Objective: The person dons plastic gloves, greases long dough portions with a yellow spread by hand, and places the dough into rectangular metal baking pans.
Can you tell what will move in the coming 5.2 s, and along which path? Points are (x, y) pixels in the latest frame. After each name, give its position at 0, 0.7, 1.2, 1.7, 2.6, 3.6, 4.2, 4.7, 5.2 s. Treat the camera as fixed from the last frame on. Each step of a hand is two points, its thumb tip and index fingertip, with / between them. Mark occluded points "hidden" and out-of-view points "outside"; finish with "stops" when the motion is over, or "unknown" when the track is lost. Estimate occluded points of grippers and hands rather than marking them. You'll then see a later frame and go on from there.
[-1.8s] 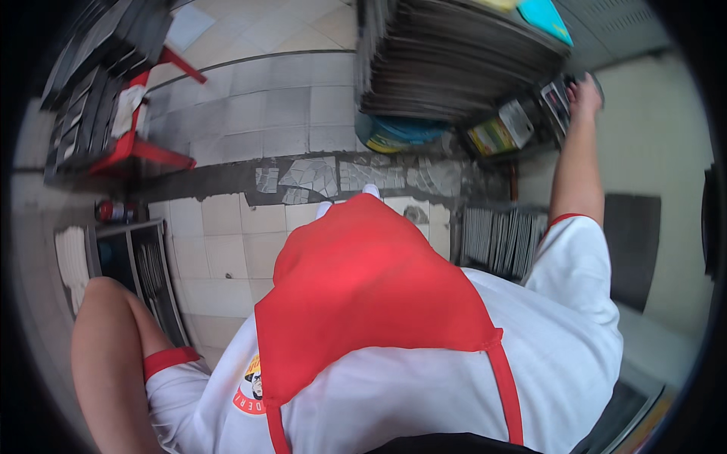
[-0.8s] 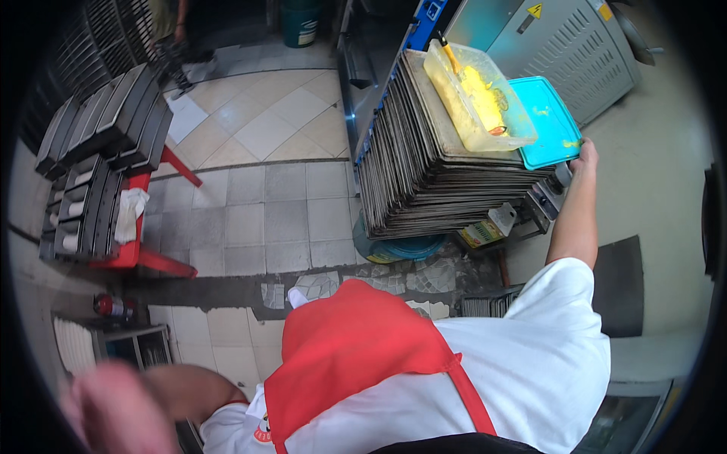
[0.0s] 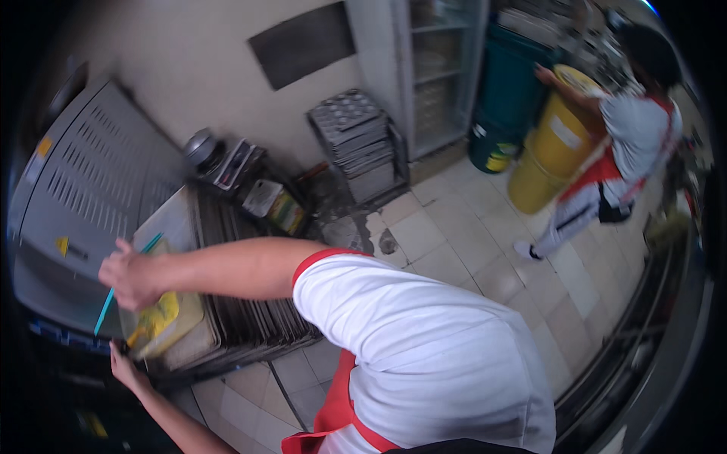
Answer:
turquoise rectangular lid: (123, 284) (118, 309) (137, 319) (154, 290) (431, 377) (605, 257) (654, 215) (672, 250) (683, 280)
plastic tub of yellow spread: (161, 312) (161, 312) (161, 312) (183, 319) hidden (605, 276) (653, 231) (666, 249) (676, 264)
left hand: (116, 348)/(119, 343) (133, 341)/(136, 338) (122, 332)/(135, 332) (128, 337)/(134, 334) (338, 368)/(352, 337) (600, 255)/(595, 259) (651, 214)/(647, 218) (660, 217)/(657, 222) (680, 266)/(674, 268)
right hand: (124, 303)/(118, 291) (137, 294)/(131, 284) (180, 307)/(166, 309) (167, 281)/(173, 261) (498, 403)/(501, 392) (575, 413)/(571, 417) (681, 292)/(682, 291) (679, 273)/(684, 270) (679, 275)/(683, 279)

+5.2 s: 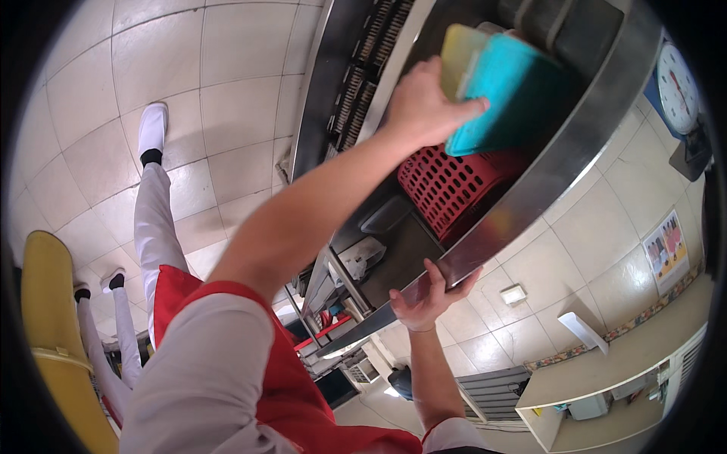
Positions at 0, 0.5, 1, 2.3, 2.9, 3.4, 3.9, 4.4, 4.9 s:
blue cloth: hidden hidden hidden outside outside (261, 417) (281, 395) (268, 390) (261, 390)
left hand: (483, 106)/(449, 69) (305, 173)/(293, 155) (194, 237)/(185, 217) (286, 372)/(283, 368) (265, 387)/(264, 384) (269, 423)/(269, 421) (303, 417)/(300, 417) (288, 408)/(281, 406) (273, 409)/(269, 408)
right hand: (393, 285)/(432, 262) (385, 284)/(423, 258) (296, 330)/(306, 310) (211, 357)/(204, 352) (229, 366)/(223, 362) (250, 370)/(244, 366) (257, 401)/(252, 397) (284, 413)/(279, 408) (275, 410)/(271, 411)

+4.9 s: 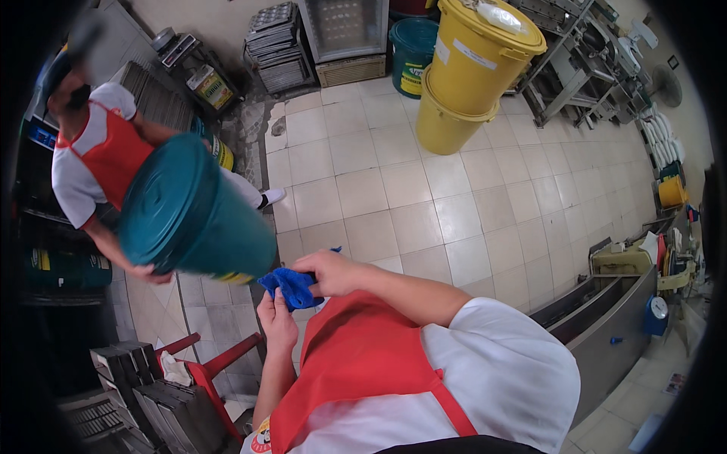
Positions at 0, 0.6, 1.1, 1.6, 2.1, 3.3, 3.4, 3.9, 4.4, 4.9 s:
blue cloth: (291, 287) (279, 285) (327, 255) (418, 261) (272, 267) (370, 196) (365, 195) (367, 149) (360, 81) (364, 128)
stacked teal bins with lid: (193, 213) (193, 213) (193, 213) (193, 213) (193, 213) (193, 213) (193, 213) (193, 213) (193, 213) (268, 101)
left hand: (275, 289)/(286, 283) (255, 290)/(261, 274) (276, 256)/(291, 255) (358, 288)/(370, 276) (253, 258)/(259, 255) (362, 170)/(365, 164) (352, 161)/(362, 158) (310, 104)/(313, 102) (260, 124)/(256, 150) (259, 128)/(261, 145)
right hand: (302, 296)/(291, 282) (423, 279)/(427, 269) (448, 291)/(453, 286) (360, 264)/(364, 208) (441, 287)/(453, 280) (375, 178)/(365, 173) (367, 172)/(358, 165) (328, 119)/(325, 113) (319, 55)/(325, 56) (311, 98)/(320, 93)

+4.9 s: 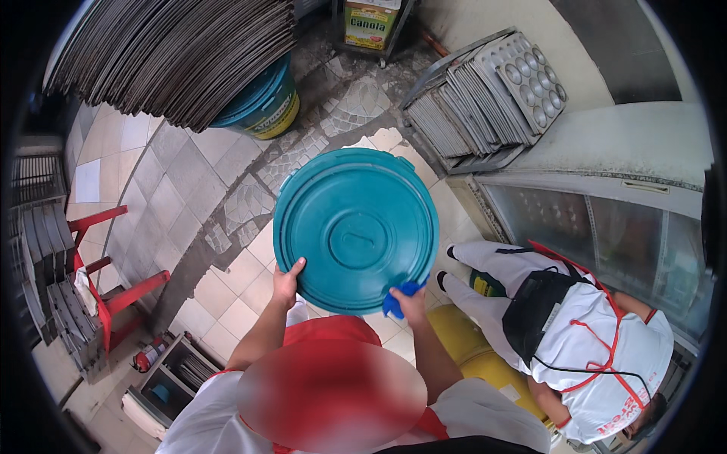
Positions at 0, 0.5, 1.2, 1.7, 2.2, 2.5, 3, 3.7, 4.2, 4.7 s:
blue cloth: (399, 300) (376, 274) (415, 96) (409, 91) (370, 41) (336, 33) hidden hidden hidden hidden
stacked teal bins with lid: (356, 232) (353, 200) (367, 63) (359, 60) stops
left hand: (304, 257)/(293, 253) (290, 200)/(285, 205) (317, 66)/(303, 92) (250, 157)/(250, 162) (208, 283)/(212, 284) (268, 340)/(273, 342) (336, 363)/(340, 363) (220, 436)/(209, 416) (211, 444)/(214, 441) (224, 407)/(233, 404)
right hand: (392, 286)/(410, 274) (377, 257)/(380, 257) (415, 85)/(421, 95) (422, 86)/(436, 89) (353, 73)/(351, 57) (348, 34)/(354, 36) (274, 147)/(272, 122) (196, 423)/(189, 420) (149, 330)/(144, 316) (96, 292)/(94, 295)

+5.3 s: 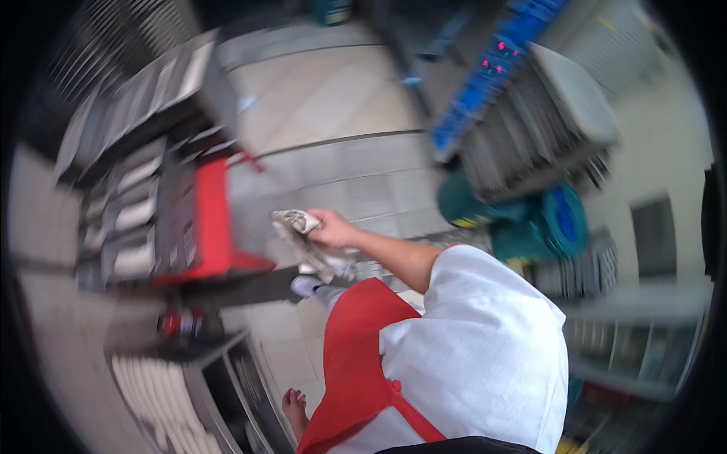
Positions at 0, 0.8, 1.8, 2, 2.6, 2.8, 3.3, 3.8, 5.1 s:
stained white rag: (304, 238) (651, 189) hidden hidden hidden hidden hidden hidden hidden
left hand: (293, 388)/(293, 386) (365, 322)/(364, 325) (428, 346)/(425, 328) (400, 388)/(402, 347) outside (423, 436)/(425, 433) (439, 447)/(442, 437) outside outside
right hand: (311, 234)/(305, 224) (663, 182)/(665, 181) (549, 214)/(541, 202) (449, 377)/(421, 386) (326, 397)/(327, 389) outside outside outside outside

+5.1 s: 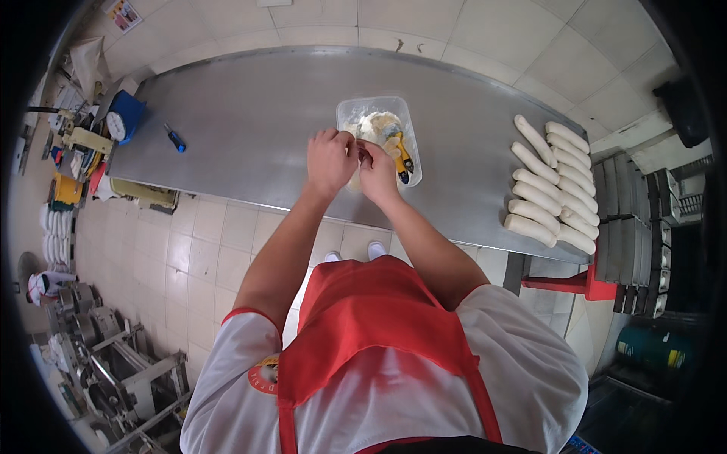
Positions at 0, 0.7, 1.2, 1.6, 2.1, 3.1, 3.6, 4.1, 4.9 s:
clear plastic glove: (358, 153) (377, 114) (402, 119) (434, 123) (472, 136) (479, 156) (506, 160) (505, 182) (383, 211)
clear plastic glove: hidden hidden (364, 116) (356, 137) (343, 162) (343, 162) (343, 162) (343, 162) (364, 152)
left hand: (350, 144)/(348, 143) (377, 171)/(377, 164) (346, 178)/(324, 155) (320, 148)/(320, 141) (317, 170)/(310, 154) (464, 186)/(465, 175) (481, 215)/(483, 210) (458, 243)/(460, 234) (347, 171)/(354, 160)
right hand: (364, 153)/(359, 147) (379, 145)/(377, 132) (424, 115)/(389, 105) (462, 126)/(434, 107) (504, 148)/(487, 122) (502, 158)/(473, 135) (541, 168)/(517, 129) (548, 165)/(520, 128) (360, 185)/(367, 176)

